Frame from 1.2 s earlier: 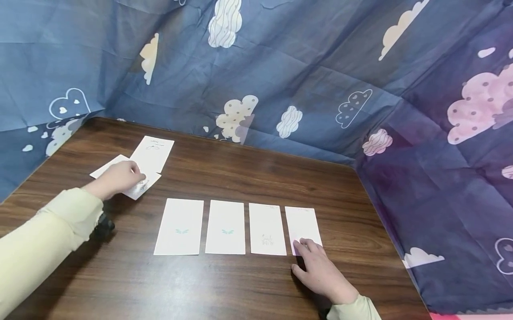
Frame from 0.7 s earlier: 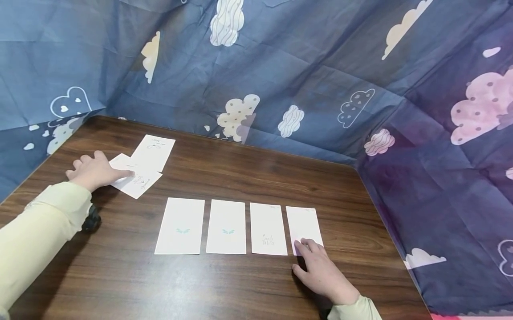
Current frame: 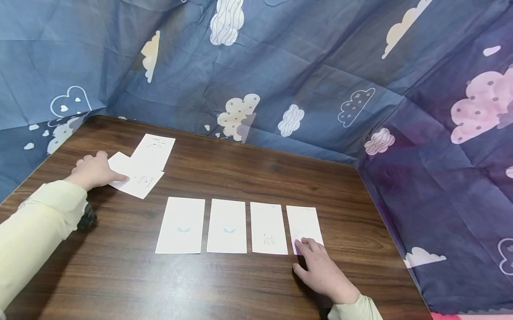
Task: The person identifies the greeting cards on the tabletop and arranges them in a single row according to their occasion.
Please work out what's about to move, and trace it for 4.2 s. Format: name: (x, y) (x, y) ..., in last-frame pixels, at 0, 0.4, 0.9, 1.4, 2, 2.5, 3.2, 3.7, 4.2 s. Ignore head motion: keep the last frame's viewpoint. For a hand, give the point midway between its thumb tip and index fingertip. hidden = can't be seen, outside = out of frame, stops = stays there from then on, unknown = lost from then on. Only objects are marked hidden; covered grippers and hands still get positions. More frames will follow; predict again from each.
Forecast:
white greeting card with dark cursive word and faint drawing: (134, 176) (121, 169) (98, 158) (117, 173) (124, 201) (133, 216) (134, 222) stops
left hand: (120, 168) (99, 153) (81, 136) (111, 145) (135, 171) (150, 188) (150, 196) (149, 170) (167, 182)

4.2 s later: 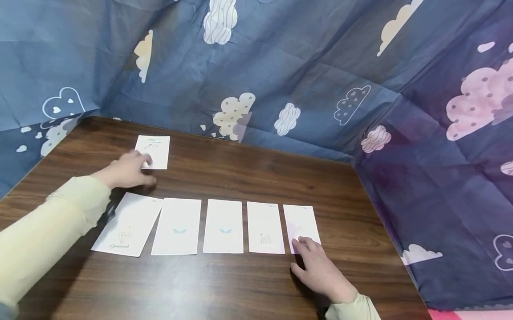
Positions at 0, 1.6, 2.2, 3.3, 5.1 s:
left hand: (163, 183) (141, 167) (151, 153) unknown

